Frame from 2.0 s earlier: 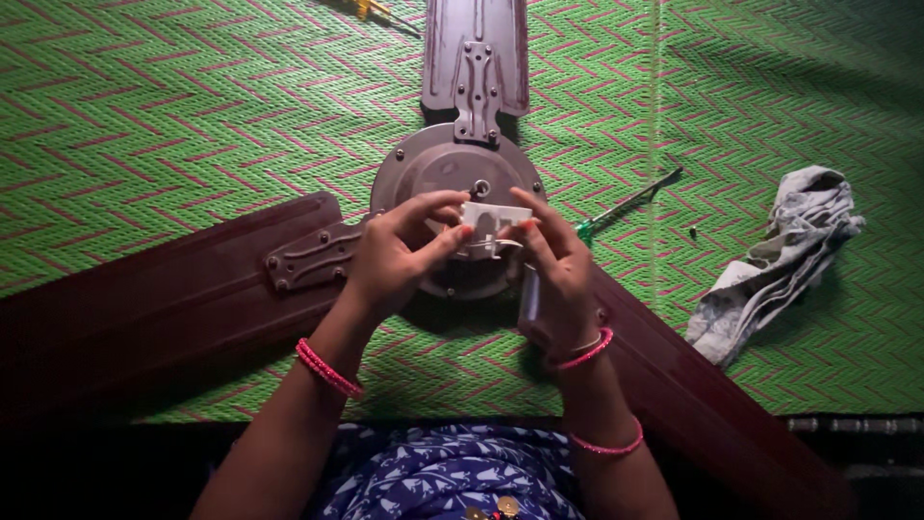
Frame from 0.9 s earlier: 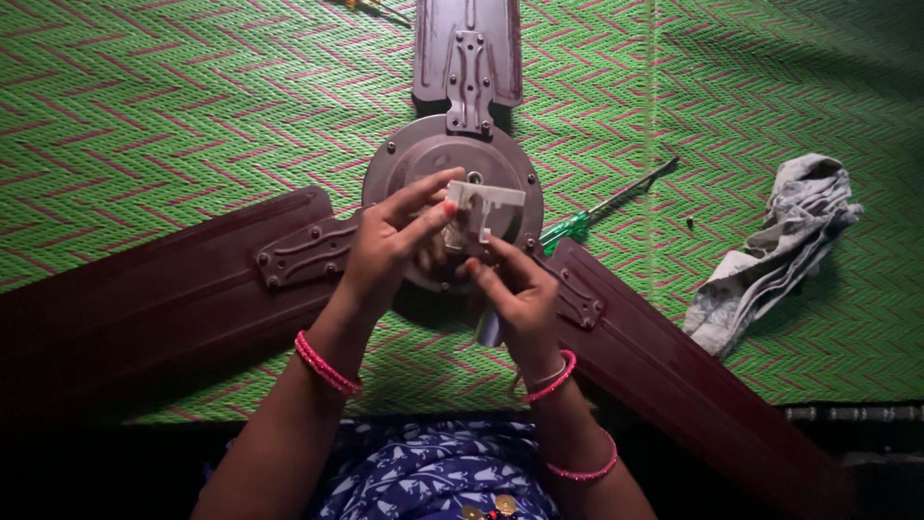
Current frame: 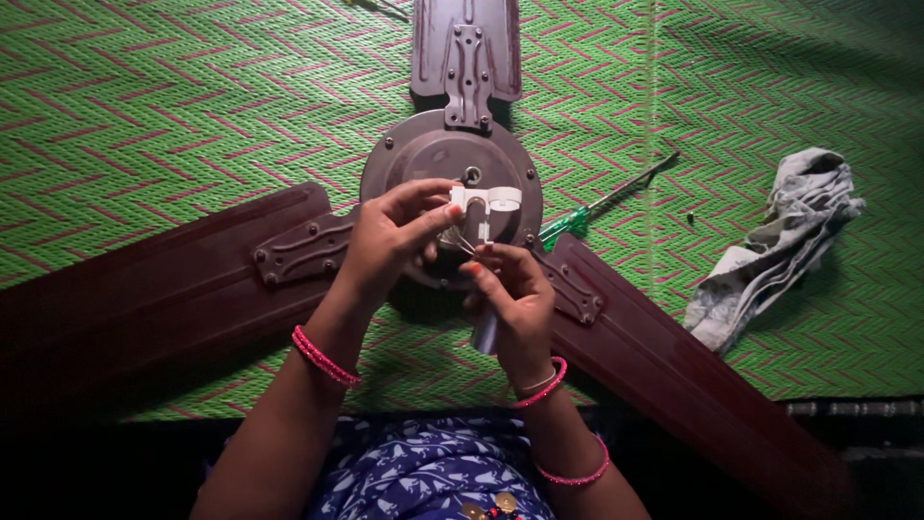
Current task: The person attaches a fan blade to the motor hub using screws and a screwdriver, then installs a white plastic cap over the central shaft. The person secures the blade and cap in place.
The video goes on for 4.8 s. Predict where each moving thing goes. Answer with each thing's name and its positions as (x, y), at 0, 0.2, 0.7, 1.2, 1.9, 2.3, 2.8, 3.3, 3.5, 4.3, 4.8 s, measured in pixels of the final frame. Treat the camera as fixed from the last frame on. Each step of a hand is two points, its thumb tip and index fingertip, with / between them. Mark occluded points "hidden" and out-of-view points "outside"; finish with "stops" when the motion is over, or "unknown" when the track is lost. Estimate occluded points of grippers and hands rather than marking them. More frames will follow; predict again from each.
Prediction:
white plastic capacitor bracket: (482, 204) (482, 201) (447, 174) (432, 159) (459, 173) (458, 171) (465, 171) (491, 193) stops
silver cylindrical capacitor: (487, 331) (489, 331) (502, 301) (486, 296) (525, 294) (530, 242) (536, 177) (543, 111) (556, 107) (607, 102) (605, 242)
left hand: (451, 214)/(456, 188) (451, 213)/(454, 188) (448, 212)/(418, 193) (420, 199)/(410, 154) (451, 204)/(445, 188) (468, 207)/(429, 134) (481, 206)/(451, 138) (504, 222)/(472, 153) (511, 234)/(468, 152) (512, 234)/(472, 154) (506, 234)/(470, 160)
right hand: (480, 270)/(482, 250) (482, 268)/(487, 246) (504, 243)/(509, 222) (479, 234)/(481, 215) (524, 225)/(530, 209) (535, 208)/(548, 181) (556, 171)/(566, 159) (557, 130)/(574, 105) (565, 133)/(584, 107) (625, 173)/(634, 116) (611, 269)/(612, 210)

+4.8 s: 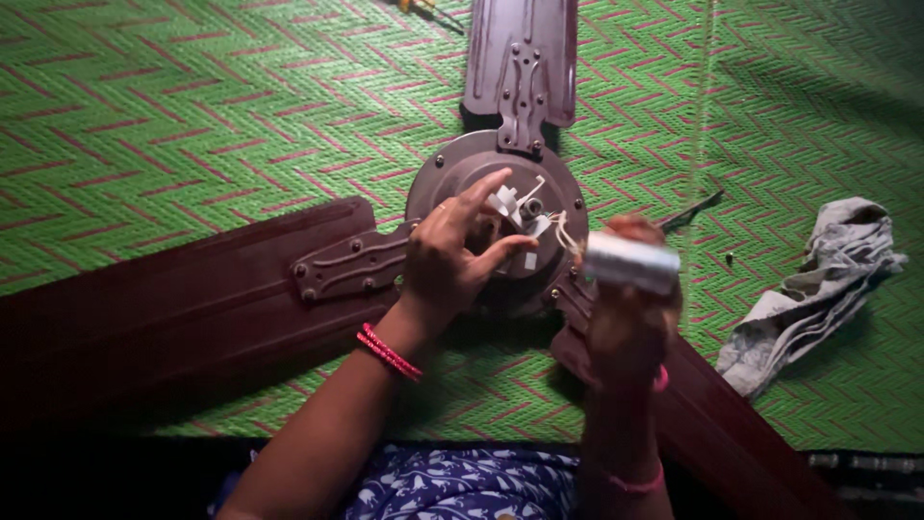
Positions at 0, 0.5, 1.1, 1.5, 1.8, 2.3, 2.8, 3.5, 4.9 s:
silver cylindrical capacitor: (632, 263) (514, 270) (506, 266) (465, 272) (460, 265) (449, 260) (456, 196) (485, 193) (481, 208)
left hand: (531, 248)/(501, 172) (522, 242)/(502, 169) (493, 235)/(488, 225) (502, 306)/(472, 201) (464, 293)/(471, 218) (454, 291)/(479, 247) (481, 244)/(480, 196) (471, 237)/(477, 145) (454, 236)/(479, 146)
right hand: (638, 290)/(640, 231) (505, 294)/(521, 259) (486, 286)/(510, 224) (514, 277)/(514, 225) (533, 276)/(522, 225) (557, 259)/(536, 233) (546, 254)/(537, 234) (506, 237)/(556, 209) (528, 236)/(503, 183)

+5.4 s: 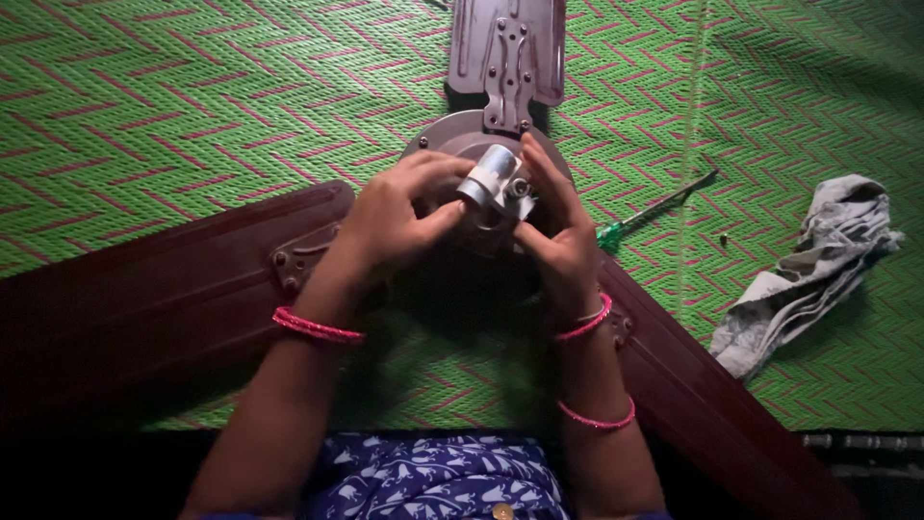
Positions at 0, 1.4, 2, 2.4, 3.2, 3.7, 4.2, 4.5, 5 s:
small dark screw: (723, 238) (709, 237) (512, 253) (517, 253) hidden hidden hidden hidden hidden
left hand: (456, 212)/(470, 156) (479, 211)/(474, 154) (496, 245)/(498, 209) (504, 265)/(511, 244) (479, 230)/(480, 218) (481, 226)/(480, 211) (481, 222)/(478, 210) (477, 219)/(476, 205) (481, 222)/(485, 208)
right hand: (517, 228)/(526, 147) (703, 227)/(708, 217) (528, 264)/(540, 237) (528, 263)/(539, 243) (511, 230)/(528, 196) (508, 218)/(528, 194) (495, 213)/(521, 192) (495, 213)/(522, 197) (506, 217)/(527, 186)

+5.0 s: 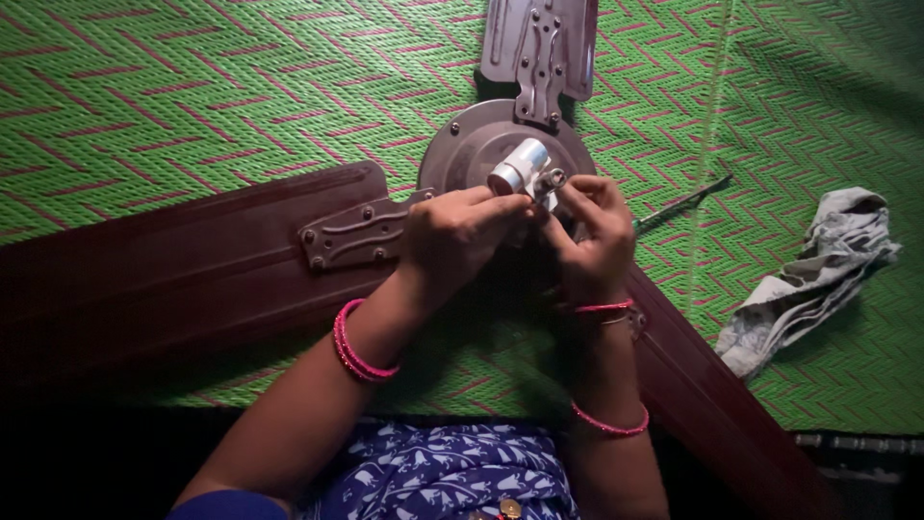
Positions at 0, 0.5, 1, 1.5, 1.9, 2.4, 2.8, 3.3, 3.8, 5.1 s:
left hand: (518, 212)/(523, 199) (522, 205)/(521, 191) (521, 214)/(524, 199) (519, 222)/(525, 209) (527, 226)/(530, 212) (524, 226)/(523, 209) (518, 225)/(525, 209) (517, 217)/(520, 204) (518, 211)/(519, 180) (508, 211)/(506, 179)
right hand: (536, 211)/(559, 181) (547, 184)/(558, 160) (551, 198)/(576, 160) (549, 217)/(567, 187) (551, 211)/(564, 180) (544, 208)/(563, 178) (543, 211)/(555, 178) (542, 211)/(553, 180) (541, 213)/(550, 181) (539, 222)/(549, 182)

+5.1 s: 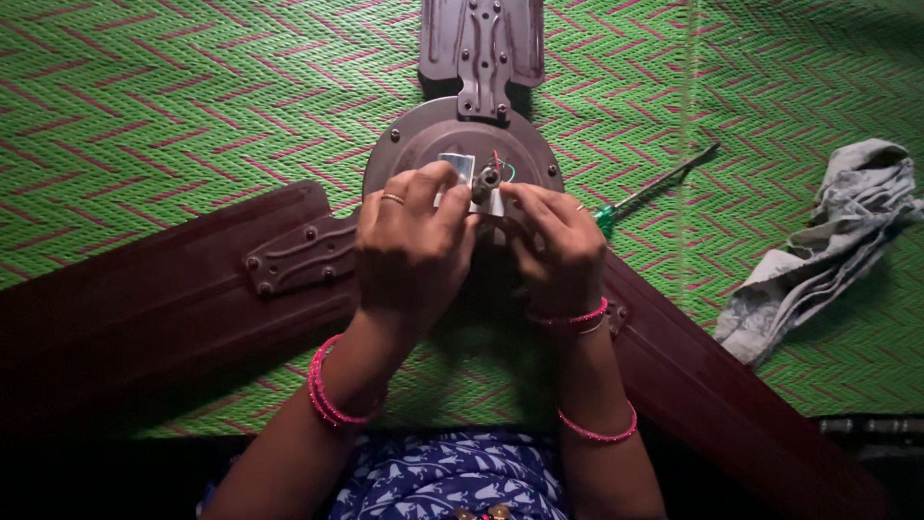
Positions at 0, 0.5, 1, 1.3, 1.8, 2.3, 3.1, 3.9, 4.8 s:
silver cylindrical capacitor: (455, 170) (462, 164) (465, 158) (475, 151) (472, 153) (475, 152) (469, 158) stops
left hand: (471, 219)/(461, 188) (466, 203)/(467, 179) (462, 195)/(466, 175) (460, 187)/(473, 158) (457, 208)/(463, 185) (463, 206)/(457, 192) (464, 211)/(457, 201) (467, 210)/(461, 200) (462, 201)/(455, 194)
right hand: (508, 225)/(509, 185) (501, 221)/(506, 188) (500, 221)/(505, 187) (508, 199)/(523, 167) (499, 189)/(498, 158) (501, 190)/(500, 156) (501, 201)/(496, 158) (492, 196)/(494, 155) (476, 213)/(497, 152)

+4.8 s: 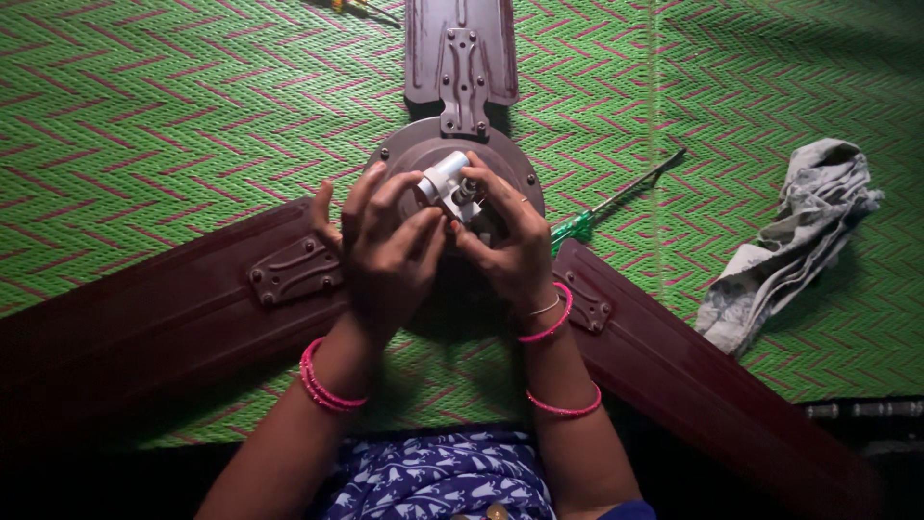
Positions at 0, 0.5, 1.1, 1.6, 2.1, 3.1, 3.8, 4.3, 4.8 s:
yellow-handled screwdriver: (346, 4) (334, 20) (323, 35) (389, 273) (389, 271) (391, 270) (387, 254) stops

